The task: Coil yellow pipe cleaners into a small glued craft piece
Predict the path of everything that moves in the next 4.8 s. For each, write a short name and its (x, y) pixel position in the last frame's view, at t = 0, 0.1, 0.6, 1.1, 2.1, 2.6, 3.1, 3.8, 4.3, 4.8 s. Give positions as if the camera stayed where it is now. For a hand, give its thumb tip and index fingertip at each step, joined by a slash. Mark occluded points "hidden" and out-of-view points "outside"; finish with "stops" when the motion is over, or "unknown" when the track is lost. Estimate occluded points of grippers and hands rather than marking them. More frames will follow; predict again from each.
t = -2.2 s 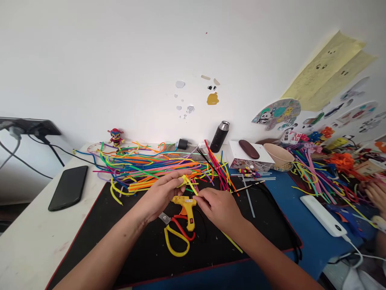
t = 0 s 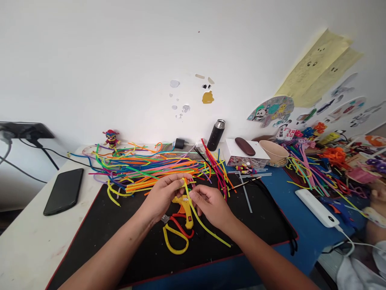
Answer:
yellow pipe cleaner with coiled end: (186, 186) (186, 186) (186, 189) (188, 191) (189, 193) (189, 193) (187, 193) (188, 194) (188, 196) (188, 198)
left hand: (188, 181)/(192, 178) (190, 183)/(193, 180) (192, 182)/(196, 183) (194, 185)/(197, 184) (195, 188)/(197, 185) (196, 187)/(198, 185) (194, 186)/(197, 184) (195, 186)/(199, 185) (195, 189)/(200, 188) (195, 192)/(202, 188)
right hand: (188, 192)/(190, 201) (188, 190)/(187, 198) (187, 188)/(188, 200) (189, 188)/(191, 200) (189, 191)/(189, 201) (190, 192)/(191, 203) (187, 196)/(189, 206) (191, 195)/(195, 205) (192, 197)/(197, 206) (191, 199)/(191, 200)

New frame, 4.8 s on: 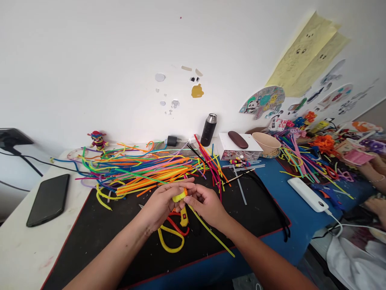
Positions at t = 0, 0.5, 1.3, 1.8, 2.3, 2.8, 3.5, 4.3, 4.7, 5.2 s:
yellow pipe cleaner with coiled end: (180, 197) (180, 197) (182, 195) (184, 194) (184, 193) (184, 194) (184, 192) (180, 188) (181, 190) (182, 192)
left hand: (186, 191)/(193, 186) (188, 192)/(194, 180) (181, 179)/(186, 176) (187, 204)/(189, 185) (186, 198)/(189, 189) (186, 199)/(189, 190) (185, 196)/(188, 190) (181, 191)/(181, 185) (189, 197)/(183, 190) (192, 196)/(187, 195)
right hand: (183, 197)/(184, 198) (183, 197)/(182, 196) (185, 197)/(186, 197) (188, 194)/(188, 195) (189, 194)/(190, 196) (189, 195)/(189, 197) (189, 194)/(188, 197) (185, 197)/(188, 205) (184, 199)/(189, 207) (186, 198)/(190, 209)

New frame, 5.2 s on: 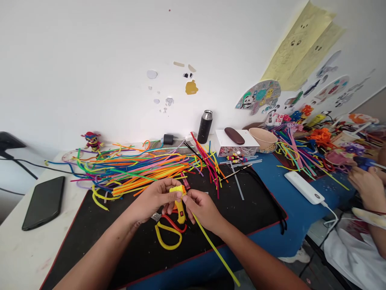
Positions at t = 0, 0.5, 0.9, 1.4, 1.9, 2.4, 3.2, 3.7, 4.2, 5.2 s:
yellow pipe cleaner with coiled end: (178, 189) (178, 189) (178, 189) (178, 191) (176, 198) (180, 215) (178, 202) (174, 184) (172, 178) (177, 186)
left hand: (186, 193)/(182, 192) (184, 189)/(181, 194) (183, 186)/(175, 194) (180, 188)/(171, 196) (183, 202)/(180, 204) (188, 225)/(187, 218) (183, 208)/(180, 207) (182, 186)/(177, 186) (179, 180)/(176, 179) (180, 182)/(175, 190)
right hand: (182, 195)/(187, 206) (183, 197)/(186, 209) (185, 196)/(190, 208) (184, 202)/(190, 212) (186, 202)/(196, 211) (187, 199)/(198, 209) (182, 197)/(192, 207) (178, 191)/(183, 196) (176, 187)/(180, 193) (179, 189)/(184, 194)

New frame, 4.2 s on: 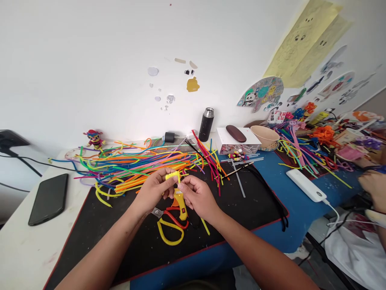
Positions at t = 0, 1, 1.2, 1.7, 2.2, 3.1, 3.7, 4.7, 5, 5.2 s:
yellow pipe cleaner with coiled end: (174, 176) (179, 183) (180, 183) (183, 183) (183, 183) (182, 185) (179, 181) (182, 184) (178, 178) (178, 179)
left hand: (181, 178)/(178, 176) (182, 179)/(177, 187) (183, 178)/(179, 187) (185, 182)/(183, 183) (186, 183)/(178, 185) (188, 191)/(186, 184) (178, 184)/(180, 181) (182, 185)/(186, 186) (179, 183)/(181, 179) (179, 183)/(183, 178)
right hand: (178, 184)/(181, 190) (181, 186)/(185, 191) (182, 186)/(187, 188) (185, 184)/(188, 187) (184, 184)/(186, 184) (184, 184)/(188, 188) (186, 187)/(188, 193) (189, 175)/(189, 184) (188, 176)/(188, 186) (189, 179)/(189, 188)

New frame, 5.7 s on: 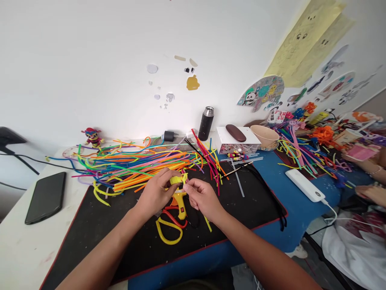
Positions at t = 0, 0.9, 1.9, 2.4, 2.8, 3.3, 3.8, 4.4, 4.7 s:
yellow pipe cleaner with coiled end: (177, 180) (177, 179) (178, 184) (180, 188) (178, 188) (179, 186) (180, 187) (178, 184) (171, 175)
left hand: (177, 182)/(182, 179) (178, 181)/(180, 179) (182, 185)/(182, 180) (186, 192)/(185, 186) (184, 193)/(182, 185) (182, 190)/(184, 185) (181, 190)/(185, 187) (180, 186)/(182, 184) (175, 179)/(174, 174)
right hand: (184, 184)/(186, 192) (185, 188)/(186, 196) (196, 188)/(195, 198) (193, 189)/(192, 186) (188, 189)/(186, 190) (182, 199)/(184, 206) (181, 198)/(185, 202) (188, 189)/(185, 200) (189, 187)/(183, 198)

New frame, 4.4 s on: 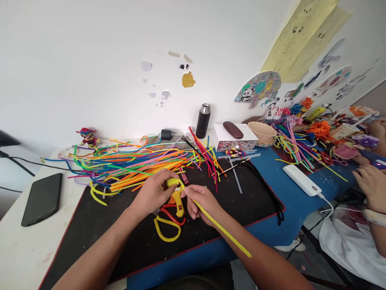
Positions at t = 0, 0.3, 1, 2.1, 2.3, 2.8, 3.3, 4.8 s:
yellow pipe cleaner with coiled end: (174, 182) (168, 174) (146, 161) (157, 168) (157, 168) (154, 162) (155, 162) (158, 164)
yellow hot glue gun: (177, 197) (177, 197) (172, 195) (185, 200) (183, 197) (184, 181) (183, 170) (184, 172)
left hand: (177, 184)/(179, 182) (172, 177)/(171, 172) (150, 166)/(145, 159) (155, 176)/(155, 167) (157, 176)/(157, 168) (154, 169)/(153, 163) (156, 167)/(154, 162) (163, 168)/(160, 162)
right hand: (184, 187)/(182, 198) (186, 185)/(180, 196) (173, 204)/(182, 203) (192, 193)/(190, 198) (193, 188)/(191, 199) (190, 181)/(182, 185) (185, 177)/(179, 186) (180, 178)/(184, 198)

